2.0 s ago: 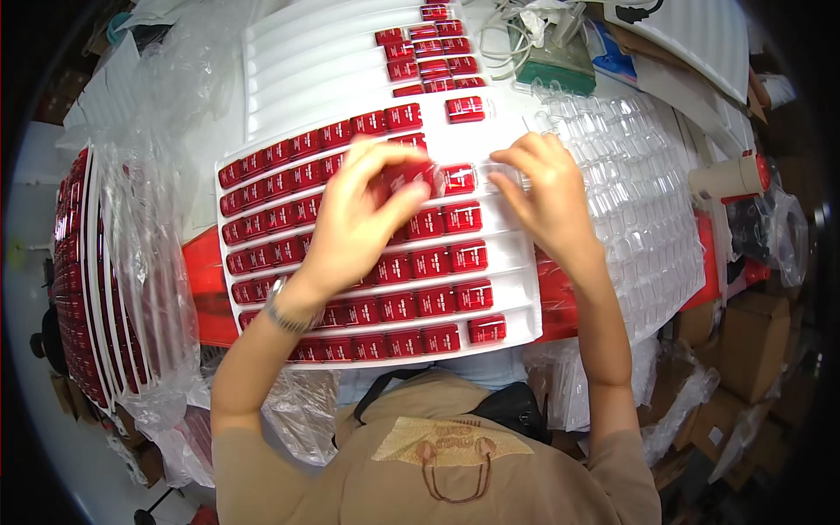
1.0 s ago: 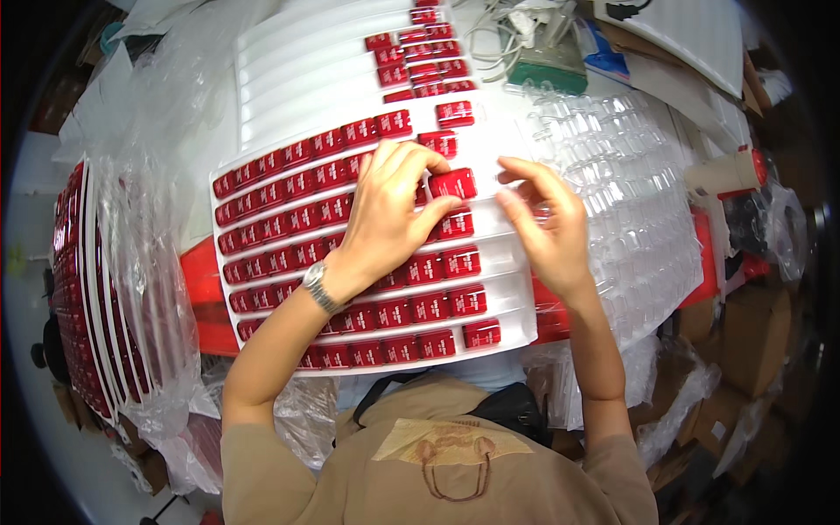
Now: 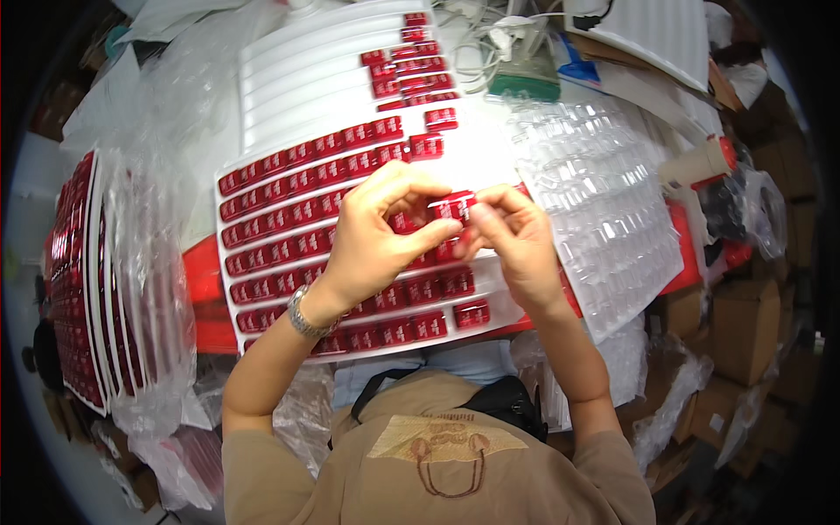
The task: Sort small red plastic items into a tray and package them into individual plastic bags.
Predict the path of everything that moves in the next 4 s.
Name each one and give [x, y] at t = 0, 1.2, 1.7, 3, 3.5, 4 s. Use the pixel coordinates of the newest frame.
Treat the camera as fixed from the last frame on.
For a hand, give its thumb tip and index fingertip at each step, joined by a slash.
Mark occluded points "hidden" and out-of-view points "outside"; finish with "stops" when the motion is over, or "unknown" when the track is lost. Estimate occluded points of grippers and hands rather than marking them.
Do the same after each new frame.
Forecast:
small red plastic item: [451, 207] [394, 191] [417, 186] [452, 179] stops
small red plastic item: hidden [388, 159] hidden [408, 213] [420, 185] [419, 188]
left hand: [449, 224]/[446, 191] [392, 201]/[388, 178] [418, 199]/[412, 175] [402, 226]/[399, 197] [419, 194]/[415, 174] [393, 147]/[385, 123]
right hand: [471, 208]/[466, 210] [452, 174]/[459, 168] [496, 148]/[500, 136] [445, 176]/[441, 176] [518, 152]/[532, 145] [455, 113]/[459, 94]

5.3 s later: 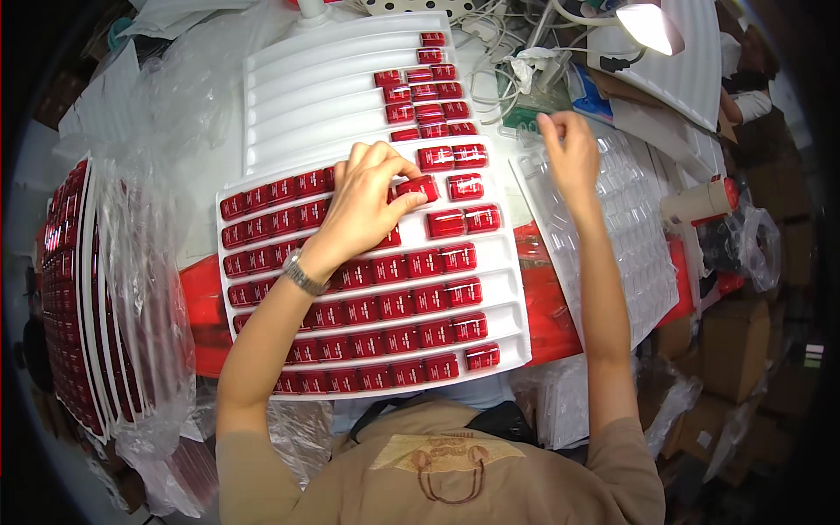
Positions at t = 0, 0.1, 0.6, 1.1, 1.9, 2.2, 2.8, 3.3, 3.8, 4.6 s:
small red plastic item: hidden hidden [371, 204] [404, 194] [400, 196] stops
small red plastic item: hidden hidden hidden hidden [392, 193] [400, 166] [389, 168] stops
small red plastic item: hidden hidden hidden hidden [303, 187] [303, 187] [303, 187] [309, 184] [339, 182] [363, 172]
left hand: [423, 197]/[412, 180] [429, 203]/[421, 180] [377, 215]/[371, 189] [403, 207]/[397, 186] [390, 209]/[387, 179] [402, 178]/[398, 156] [370, 226]/[361, 197] [318, 190]/[310, 165] [343, 189]/[339, 167] [318, 222]/[316, 196]
right hand: [542, 121]/[552, 127] [544, 143]/[561, 141] [460, 191]/[453, 174] [529, 174]/[544, 159] [414, 196]/[419, 182] [489, 158]/[478, 148] [406, 223]/[411, 210] [545, 150]/[548, 143] [449, 165]/[455, 143] [582, 148]/[589, 148]

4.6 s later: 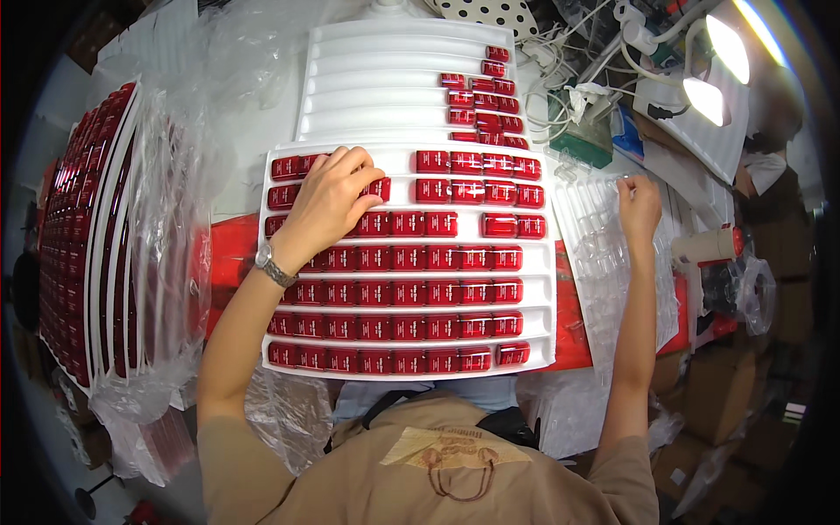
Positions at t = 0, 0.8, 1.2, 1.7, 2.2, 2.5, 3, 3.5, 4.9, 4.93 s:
small red plastic item: [375, 189] [400, 190] stops
small red plastic item: hidden hidden [400, 183] [383, 159] [387, 164] [402, 162] stops
small red plastic item: hidden hidden hidden hidden hidden hidden [382, 215] [371, 191] stops
left hand: [374, 201]/[377, 175] [384, 181]/[388, 155] [400, 198]/[399, 169] [388, 173]/[378, 146] [393, 168]/[391, 156] [367, 172]/[369, 151] [402, 232]/[393, 197] [381, 201]/[376, 184] [303, 207]/[305, 179] [306, 206]/[308, 179]
right hand: [617, 181]/[622, 183] [594, 205]/[595, 192] [460, 173]/[455, 155] [684, 516]/[731, 496] outside/[723, 513] [592, 214]/[598, 201] [516, 196]/[500, 179] [595, 191]/[610, 179] [604, 186]/[606, 175] [606, 184]/[609, 173]

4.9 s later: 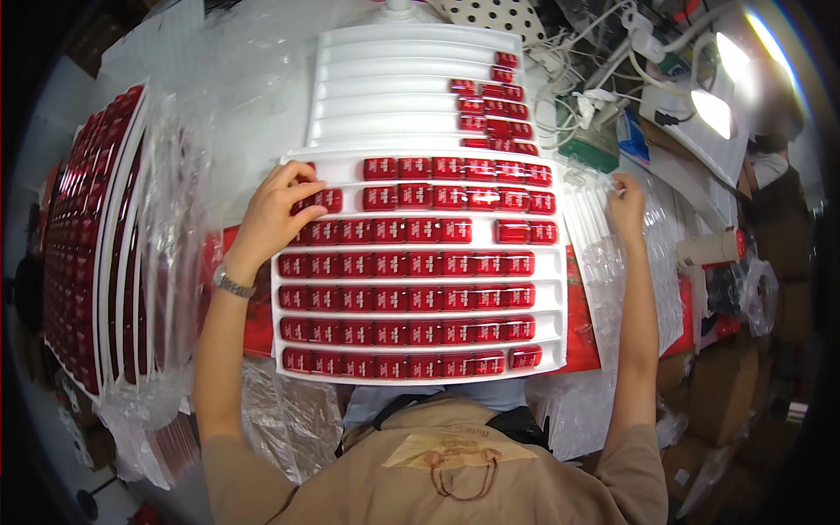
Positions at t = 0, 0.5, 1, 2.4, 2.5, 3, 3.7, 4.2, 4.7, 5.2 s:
small red plastic item: [324, 201] [370, 230] [346, 200] stops
small red plastic item: [298, 173] [298, 173] [299, 173] [347, 170] stops
small red plastic item: [296, 203] [296, 203] [296, 203] [300, 200] [302, 200] [303, 213] [393, 193] [312, 171] stops
left hand: [318, 211]/[319, 185] [381, 243]/[382, 211] [318, 183]/[316, 163] [309, 203]/[306, 181] [308, 210]/[306, 188] [317, 223]/[307, 200] [415, 204]/[399, 175] [313, 179]/[312, 158] [298, 238]/[297, 217] [301, 228]/[298, 202]
right hand: [610, 188]/[613, 177] [406, 209]/[417, 193] [605, 209]/[612, 201] [623, 195]/[629, 182] [628, 197]/[632, 184] [622, 193]/[628, 190] [433, 138]/[422, 123] [393, 247]/[389, 204] [378, 222]/[379, 220] [397, 249]/[406, 197]

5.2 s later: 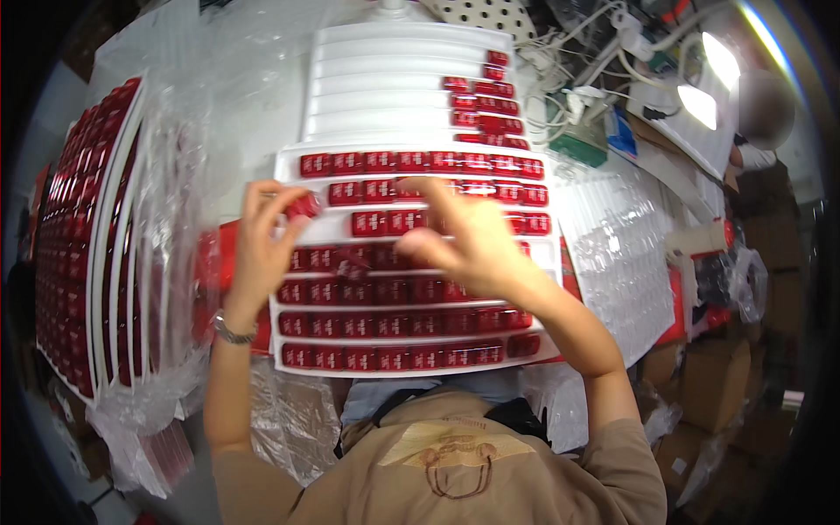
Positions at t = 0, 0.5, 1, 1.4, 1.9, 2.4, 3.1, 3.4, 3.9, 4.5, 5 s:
small red plastic item: [302, 207] [318, 192] stops
small red plastic item: hidden [473, 223] [470, 218] [492, 224] [469, 220] [475, 221] [483, 222] stops
small red plastic item: hidden hidden hidden hidden hidden hidden [391, 221] [382, 212] [465, 247] [383, 208] [458, 259]
clear plastic cap: hidden hidden hidden hidden hidden hidden hidden hidden hidden [490, 237] [486, 256]
left hand: [302, 220]/[300, 193] [423, 200]/[423, 181] [470, 232]/[470, 204] [495, 241]/[483, 214] [454, 229]/[453, 193] [430, 251]/[432, 224] [388, 238]/[392, 208] [385, 222]/[377, 198] [455, 265]/[460, 231] [381, 214]/[376, 188] [464, 277]/[456, 243]
right hand: [402, 239]/[411, 188] [601, 238]/[605, 223] [607, 210]/[607, 199] [503, 215]/[524, 208] [558, 220]/[556, 198] [461, 243]/[459, 214] [614, 185]/[622, 173] [613, 186]/[614, 172] [481, 246]/[482, 197] [503, 254]/[511, 220] [494, 243]/[487, 241]

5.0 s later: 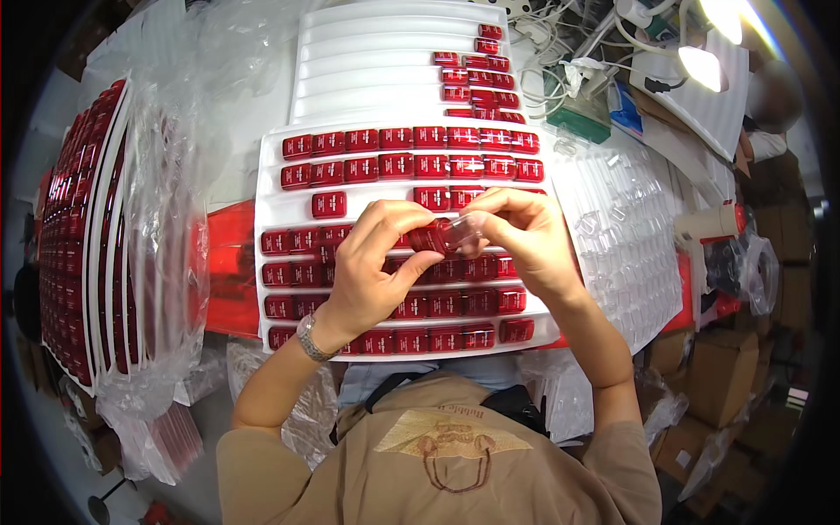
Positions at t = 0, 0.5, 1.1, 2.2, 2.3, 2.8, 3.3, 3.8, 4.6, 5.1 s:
small red plastic item: [430, 238] [396, 202] hidden [402, 197] stops
small red plastic item: [328, 205] [351, 209] [386, 215] [357, 204] stops
small red plastic item: hidden hidden hidden [382, 267] [369, 261] [433, 320] [312, 206] [324, 207] stops
small red plastic item: hidden hidden hidden hidden hidden hidden hidden hidden [281, 207] [325, 204]
clear plastic cap: hidden hidden hidden [467, 238] [456, 255] [436, 304] hidden hidden hidden hidden
left hand: [442, 257]/[430, 221] [394, 217]/[395, 188] [385, 235]/[386, 204] [388, 281]/[398, 243] [351, 251]/[394, 233] [458, 343]/[449, 284] [310, 214]/[309, 191] [436, 242]/[433, 214] [283, 217]/[282, 192] [497, 243]/[501, 220]
right hand: [471, 219]/[464, 217] [611, 168]/[616, 155] [411, 225]/[405, 214] [469, 251]/[466, 208] [450, 278]/[453, 228] [438, 346]/[434, 291] [609, 220]/[618, 205] [611, 210]/[604, 204] [615, 235]/[629, 218] [614, 228]/[623, 209]

